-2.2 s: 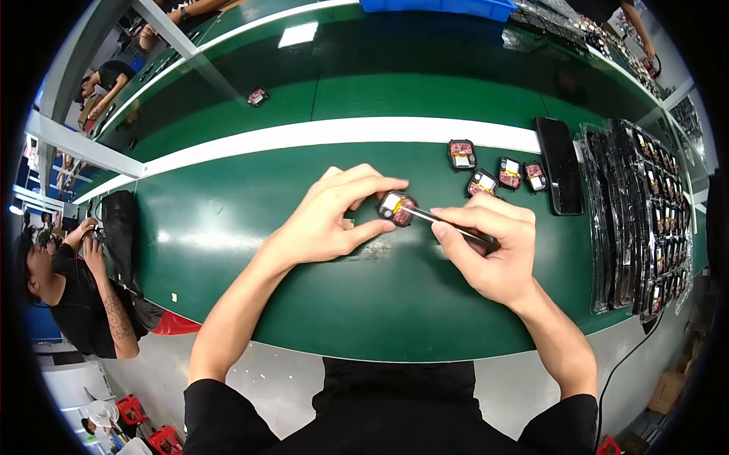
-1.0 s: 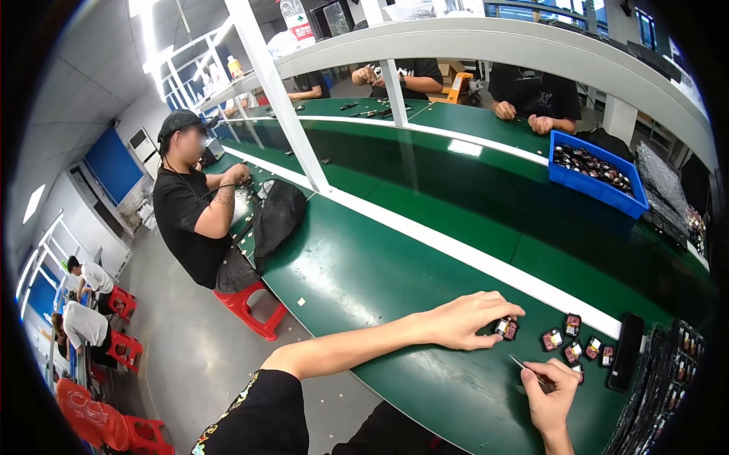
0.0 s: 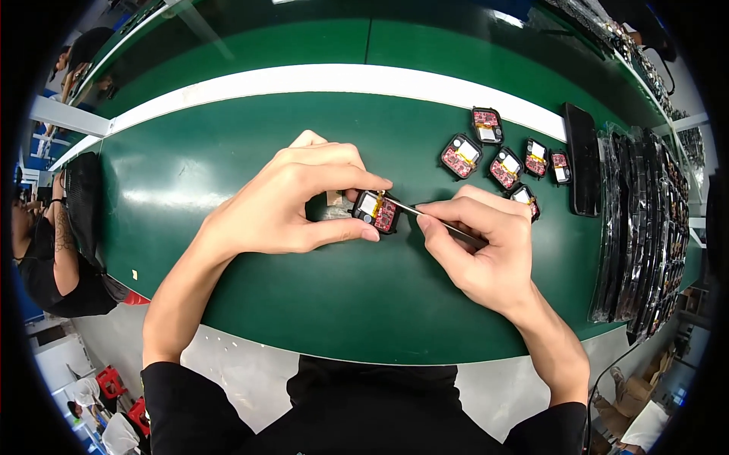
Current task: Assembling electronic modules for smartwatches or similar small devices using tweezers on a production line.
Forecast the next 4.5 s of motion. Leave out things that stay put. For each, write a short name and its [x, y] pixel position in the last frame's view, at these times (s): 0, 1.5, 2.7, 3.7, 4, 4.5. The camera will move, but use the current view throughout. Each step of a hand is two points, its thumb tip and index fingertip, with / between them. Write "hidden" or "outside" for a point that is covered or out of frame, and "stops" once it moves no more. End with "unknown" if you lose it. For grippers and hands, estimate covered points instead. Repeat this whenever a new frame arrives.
left hand: [364, 240]/[387, 192] [352, 244]/[369, 189] [354, 245]/[367, 203] [358, 241]/[365, 207] [351, 245]/[364, 203] [359, 236]/[379, 189]

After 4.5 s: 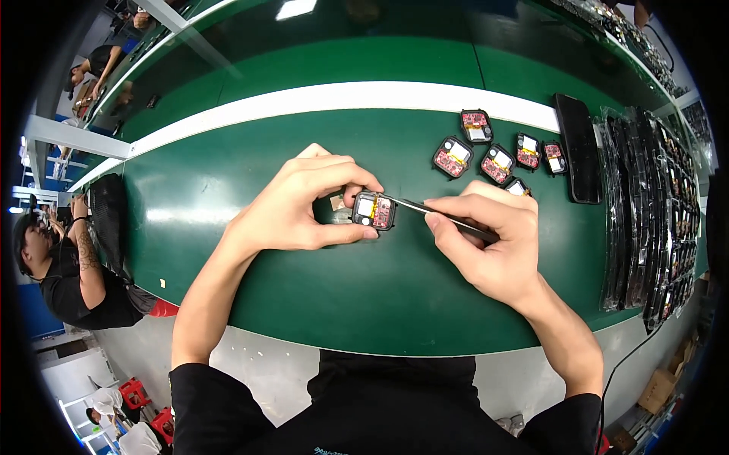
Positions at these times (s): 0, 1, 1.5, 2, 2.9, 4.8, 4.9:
metal tweezers: [440, 216] [436, 216] [436, 216] [439, 207] [426, 223] stops
black smartwatch module with red circuit board: [374, 210] [413, 146] stops
black smartwatch module with red circuit board: hidden [155, 103] [170, 95] [367, 210] [371, 220] [366, 221] [366, 222]
left hand: [367, 238]/[381, 194] [180, 97]/[157, 106] [177, 90]/[160, 104] [360, 231]/[376, 188] [364, 249]/[374, 199] [354, 255]/[368, 202] [352, 257]/[368, 204]
right hand: [435, 219]/[433, 206] [428, 219]/[429, 205] [430, 218]/[429, 206] [431, 210]/[429, 198] [421, 225]/[416, 216] stops

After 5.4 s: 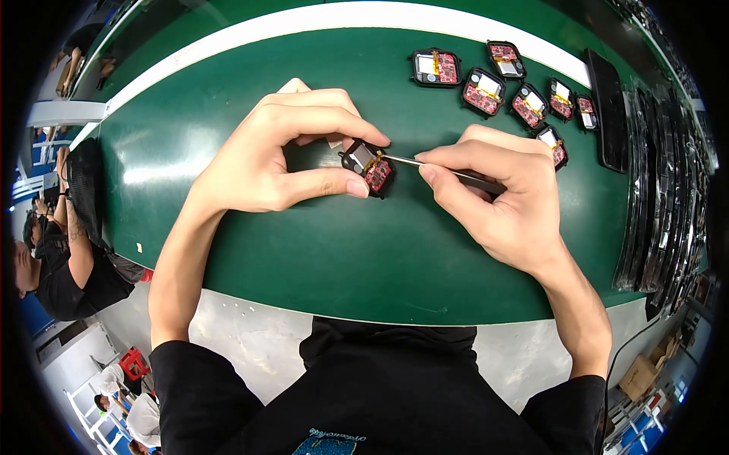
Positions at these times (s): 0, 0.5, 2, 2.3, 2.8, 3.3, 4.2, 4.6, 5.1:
metal tweezers: hidden hidden [464, 161] [473, 149] [491, 132] [486, 147] [491, 145] [492, 136] [497, 121]
black smartwatch module with red circuit board: [368, 166] [367, 168] [374, 163] [370, 172] [348, 44] [457, 44] stops
left hand: [353, 210]/[377, 144] [356, 206]/[366, 150] [361, 203]/[378, 141] [364, 203]/[380, 148] [362, 73]/[350, 43] [451, 52]/[443, 19] [335, 214]/[345, 160] [208, 279]/[199, 297] [145, 259]/[150, 284]

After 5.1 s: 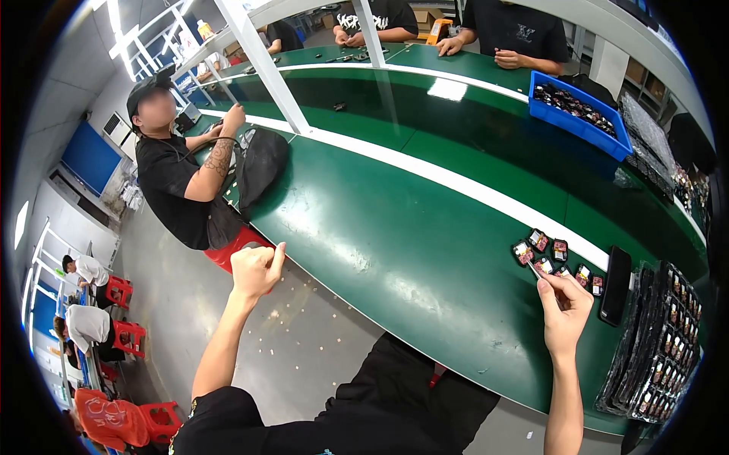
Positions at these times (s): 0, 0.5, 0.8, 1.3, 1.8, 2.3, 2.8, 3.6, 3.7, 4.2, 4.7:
metal tweezers: [543, 280] [538, 291] [534, 294] [524, 296] [531, 285] [524, 292] [518, 299] stops
black smartwatch module with red circuit board: [338, 107] [338, 107] [338, 107] [369, 98] [492, 287] [496, 286] [491, 285] [488, 286] stops
left hand: [282, 248]/[269, 264] [357, 153]/[344, 142] [361, 119]/[338, 118] [367, 110]/[354, 110] [475, 306]/[495, 283] [474, 305]/[498, 277] [470, 302]/[493, 275] [472, 301]/[495, 275] [472, 301]/[496, 274] [476, 297]/[490, 275] [468, 296]/[487, 273]
right hand: [541, 281]/[543, 276] [535, 290]/[537, 285] [529, 293]/[532, 286] [518, 295]/[520, 287] [527, 285]/[528, 276] [522, 291]/[523, 283] [515, 299]/[515, 296] [513, 299]/[512, 298] [514, 299]/[514, 298] [511, 303]/[514, 291] [510, 300]/[511, 292]

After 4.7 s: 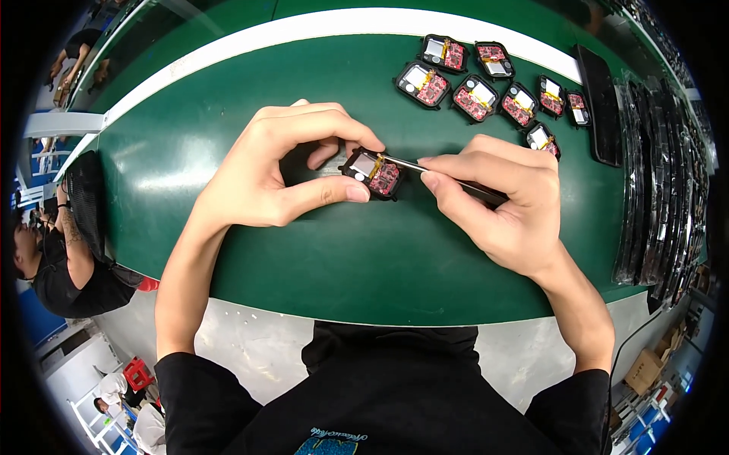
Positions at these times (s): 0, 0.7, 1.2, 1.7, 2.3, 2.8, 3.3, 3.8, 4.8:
metal tweezers: [442, 176] [440, 184] [439, 182] [443, 184] [449, 183] [436, 188] [455, 180] [458, 153] [473, 187]
black smartwatch module with red circuit board: [374, 173] [373, 180] [372, 179] [371, 182] [374, 180] [375, 180] [380, 174] [322, 114] [322, 95]
left hand: [358, 203]/[371, 148] [359, 214]/[372, 157] [361, 213]/[371, 155] [362, 211]/[371, 162] [354, 215]/[371, 152] [359, 211]/[379, 151] [375, 205]/[388, 153] [318, 144]/[326, 94] [285, 95]/[288, 70]
right hand: [436, 180]/[433, 165] [438, 182]/[433, 176] [434, 185]/[426, 172] [433, 185]/[425, 172] [441, 184]/[434, 170] [434, 193]/[434, 184] [450, 181]/[448, 160] [444, 162]/[443, 142] [586, 344]/[583, 337]

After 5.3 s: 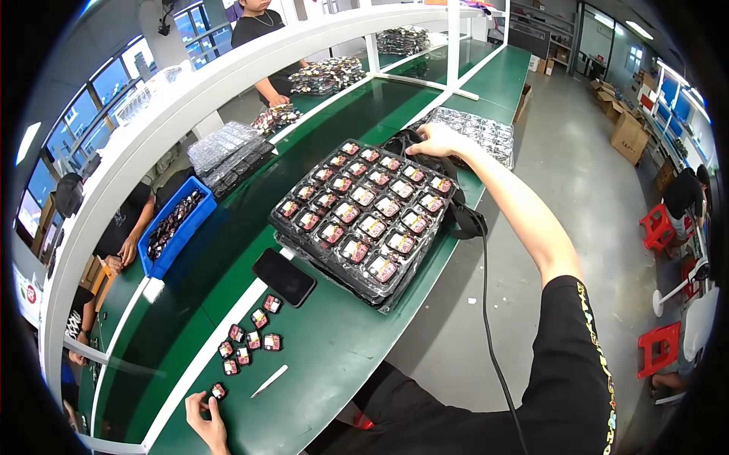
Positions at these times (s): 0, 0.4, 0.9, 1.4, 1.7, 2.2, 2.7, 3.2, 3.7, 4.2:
black bag with coiled cables: [419, 151] [424, 154] [436, 162] [460, 176] [476, 191] [480, 199] [491, 215] [523, 265] [540, 330] [537, 336]
left hand: [211, 400]/[204, 396] [207, 397]/[201, 393] [204, 397]/[201, 395] [200, 412]/[191, 408] [296, 410]/[287, 403] [376, 355]/[361, 338] [373, 314]/[321, 281] [361, 306]/[286, 275] [507, 169]/[482, 152] [432, 131]/[391, 121]
right hand: [406, 153]/[418, 128] [431, 184]/[432, 148] [435, 185]/[444, 190] [473, 196]/[475, 198] [501, 204]/[490, 204] [501, 196]/[486, 198] [514, 222]/[496, 214] [551, 277]/[530, 263] [565, 344]/[548, 326] [557, 343]/[543, 327]

